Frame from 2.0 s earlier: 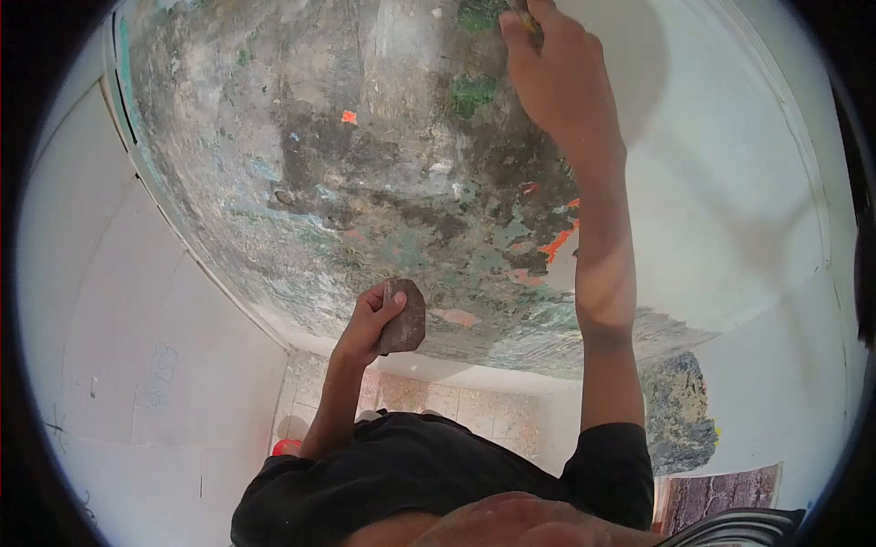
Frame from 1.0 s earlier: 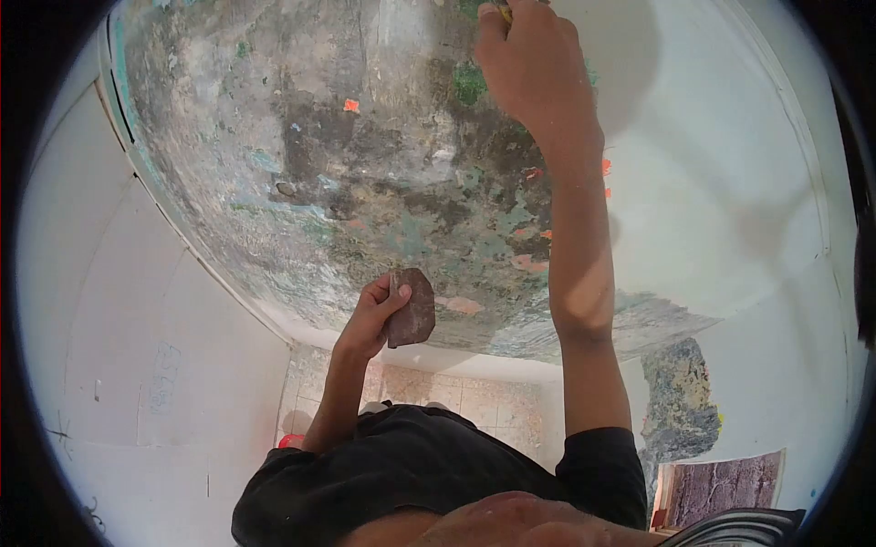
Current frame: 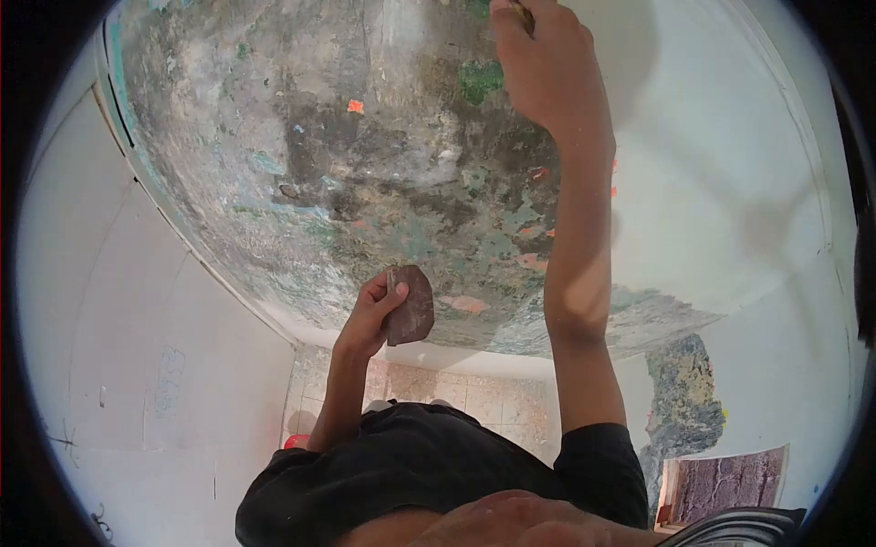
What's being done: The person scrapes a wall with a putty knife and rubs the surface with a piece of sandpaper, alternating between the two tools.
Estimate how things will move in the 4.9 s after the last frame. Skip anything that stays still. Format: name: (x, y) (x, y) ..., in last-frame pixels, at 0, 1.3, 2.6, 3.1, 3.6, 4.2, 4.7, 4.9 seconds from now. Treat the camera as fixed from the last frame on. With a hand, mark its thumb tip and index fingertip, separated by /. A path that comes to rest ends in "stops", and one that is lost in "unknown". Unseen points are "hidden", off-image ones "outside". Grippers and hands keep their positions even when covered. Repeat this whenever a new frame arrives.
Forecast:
putty knife with yellow handle: (521, 12) (531, 5) outside outside outside outside (532, 3) outside
folded brown sandpaper: (411, 305) (408, 298) (406, 285) (412, 280) (414, 282) (413, 294) (418, 311) (419, 321)
left hand: (404, 286)/(412, 278) (402, 280)/(409, 272) (398, 267)/(405, 261) (406, 263)/(413, 257) (406, 265)/(413, 259) (405, 276)/(412, 267) (411, 296)/(417, 287) (413, 304)/(419, 294)
right hand: outside outside (563, 18)/outside (587, 12)/outside (587, 4)/outside (576, 10)/outside (543, 29)/outside (530, 18)/outside

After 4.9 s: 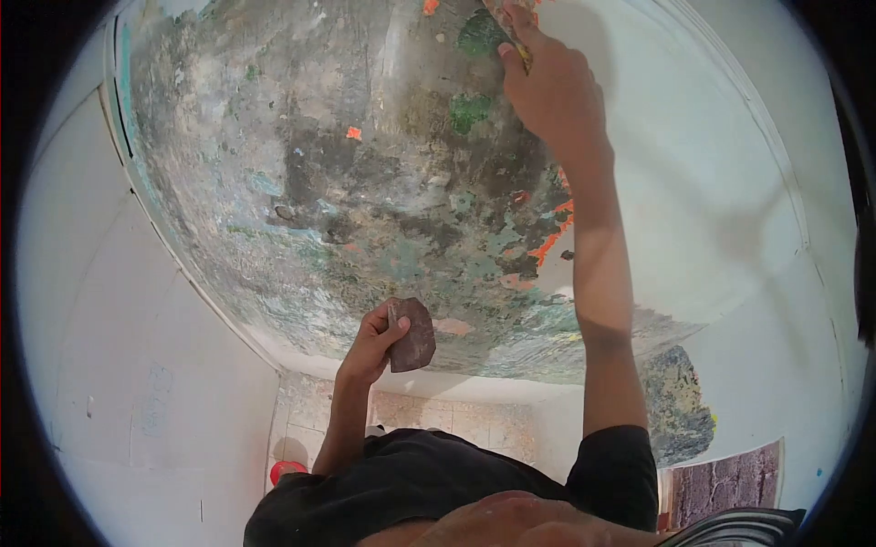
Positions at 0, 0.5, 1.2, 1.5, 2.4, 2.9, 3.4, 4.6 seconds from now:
putty knife with yellow handle: (512, 27) (528, 81) (525, 47) (523, 53) (522, 64) stops
folded brown sandpaper: (412, 335) (400, 333) (409, 315) (417, 316) (419, 323) (426, 326) (429, 330) (424, 319)
left hand: (406, 318)/(411, 310) (393, 318)/(399, 308) (404, 299)/(410, 292) (412, 301)/(417, 293) (412, 308)/(418, 297) (421, 309)/(426, 301) (424, 313)/(428, 306) (418, 304)/(424, 294)
right hand: (515, 57)/(517, 22) (518, 110)/(533, 75) (521, 71)/(534, 42) (517, 77)/(530, 48) (517, 85)/(529, 57) (522, 86)/(535, 59) (522, 83)/(535, 53) (529, 66)/(542, 39)

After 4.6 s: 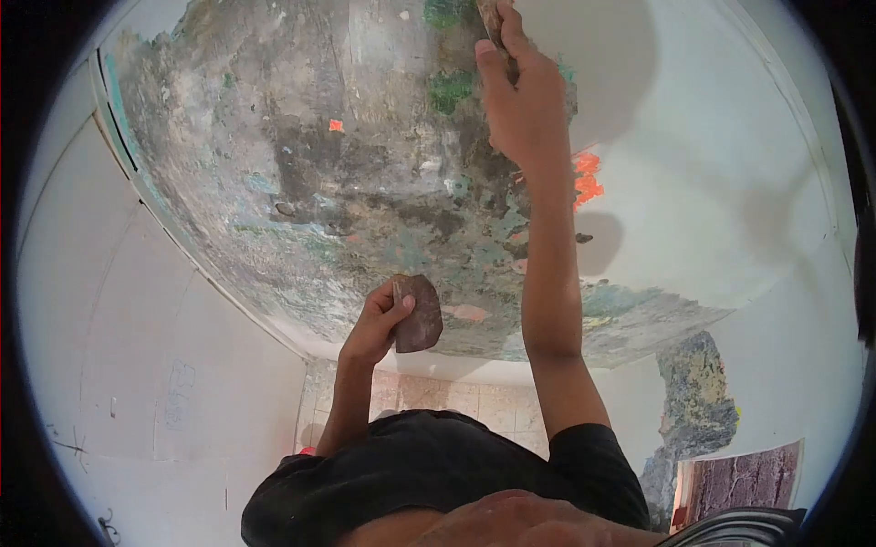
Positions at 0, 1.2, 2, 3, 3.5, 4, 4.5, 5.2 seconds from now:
putty knife with yellow handle: (494, 25) (497, 17) (498, 5) (484, 19) (478, 9) (467, 5) (479, 13) (475, 21)
folded brown sandpaper: (419, 313) (414, 313) (413, 311) (410, 310) (399, 310) (394, 310) (391, 312) (380, 318)
left hand: (412, 298)/(420, 287) (408, 299)/(414, 289) (405, 295)/(411, 284) (401, 295)/(407, 284) (390, 296)/(397, 283) (385, 294)/(393, 282) (381, 297)/(389, 284) (373, 304)/(379, 291)
right hand: (494, 29)/outside (491, 7)/outside outside (476, 6)/outside outside outside (470, 17)/outside (478, 31)/outside

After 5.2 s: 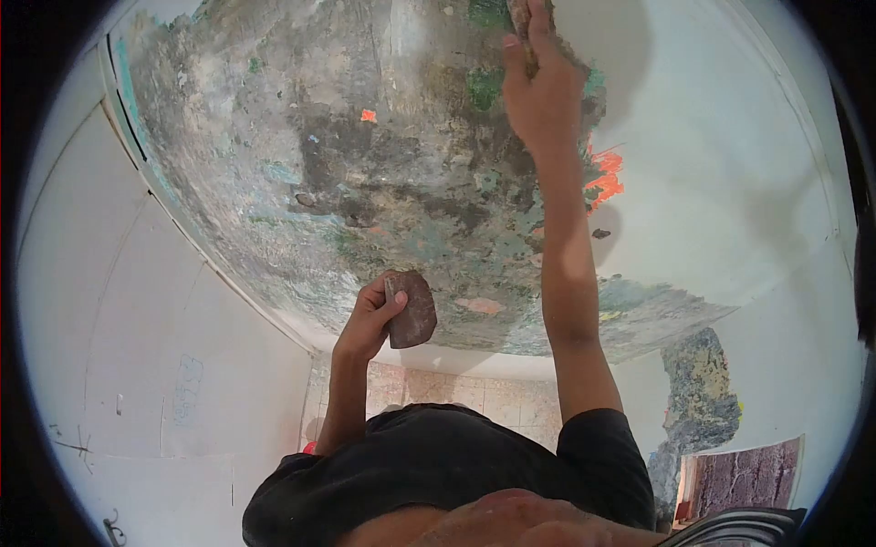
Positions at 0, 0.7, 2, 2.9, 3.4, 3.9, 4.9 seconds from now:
putty knife with yellow handle: (523, 23) (565, 16) (557, 8) (549, 12) (556, 30) (507, 252) (518, 284)
folded brown sandpaper: (412, 309) (425, 309) (423, 313) (426, 317) (442, 315) (466, 296) (479, 296)
left hand: (405, 294)/(410, 282) (418, 293)/(424, 282) (415, 297)/(420, 284) (417, 302)/(423, 291) (435, 299)/(441, 289) (479, 293)/(468, 257) (496, 327)/(493, 309)
right hand: (528, 33)/(551, 1) (551, 24)/outside (538, 15)/outside (536, 15)/outside (550, 37)/(560, 14) (487, 275)/(501, 270) (501, 284)/(514, 266)

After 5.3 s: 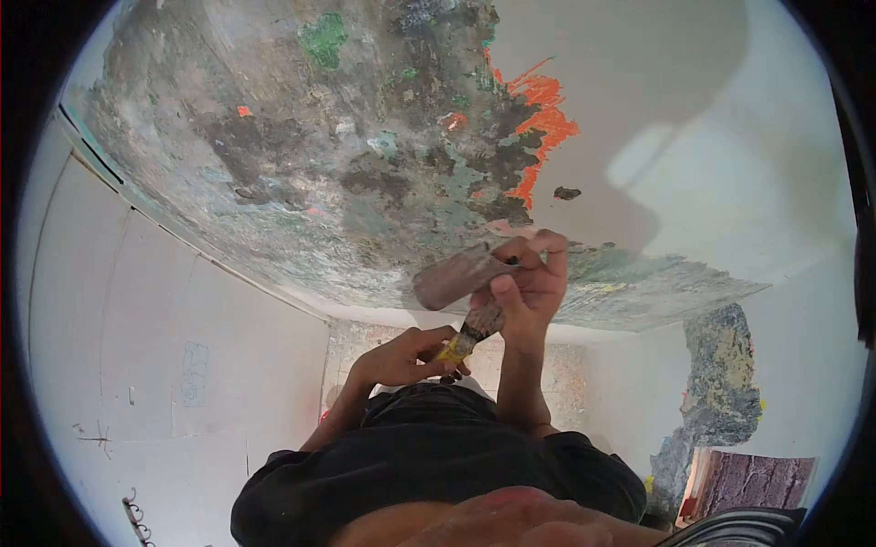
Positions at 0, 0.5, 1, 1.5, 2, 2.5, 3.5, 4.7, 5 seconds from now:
putty knife with yellow handle: (472, 332) (444, 178) (447, 154) (393, 130) (408, 105) (387, 66) (396, 58) (389, 96) (384, 98)
folded brown sandpaper: (460, 278) (510, 316) (471, 330) (465, 345) (455, 346) (444, 356) (444, 351) (429, 358) (433, 366)
left hand: (454, 364)/(463, 351) (442, 205)/(451, 199) (449, 168)/(454, 171) (406, 144)/(404, 153) (408, 124)/(406, 133) (382, 81)/(378, 83) (403, 82)/(402, 81) (399, 111)/(398, 118) (398, 112)/(387, 131)
right hand: (498, 274)/(535, 240) (536, 311)/(556, 293) (491, 318)/(504, 305) (487, 327)/(501, 312) (469, 330)/(482, 314) (453, 339)/(464, 321) (454, 335)/(463, 318) (436, 340)/(445, 324) (438, 345)/(447, 329)

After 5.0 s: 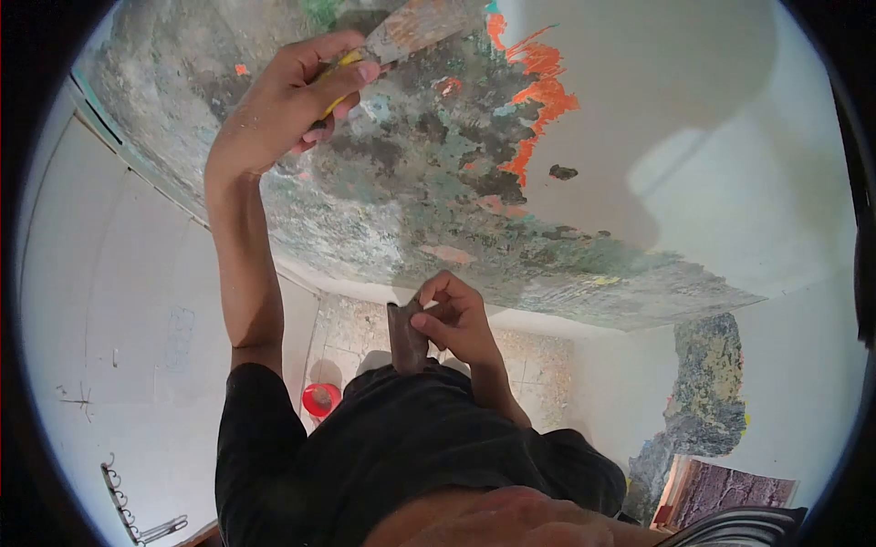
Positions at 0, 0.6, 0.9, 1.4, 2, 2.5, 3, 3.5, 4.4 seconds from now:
putty knife with yellow handle: (372, 51) (418, 46) (409, 48) (427, 106) (462, 131) (461, 129) (465, 134) (470, 130) (487, 139)
folded brown sandpaper: (408, 338) (408, 329) (412, 331) (413, 334) (436, 328) (440, 333) (439, 337) (445, 334) (454, 338)
left hand: (385, 65)/(373, 84) (409, 62)/(401, 77) (406, 68)/(404, 78) (431, 118)/(447, 109) (477, 136)/(491, 127) (483, 141)/(498, 131) (481, 144)/(498, 134) (481, 135)/(500, 127) (499, 146)/(515, 138)
right hand: (415, 316)/(426, 300) (415, 317)/(424, 302) (420, 317)/(429, 302) (419, 317)/(431, 304) (448, 310)/(461, 301) (453, 314)/(468, 306) (451, 317)/(466, 308) (461, 318)/(476, 313) (469, 323)/(485, 319)

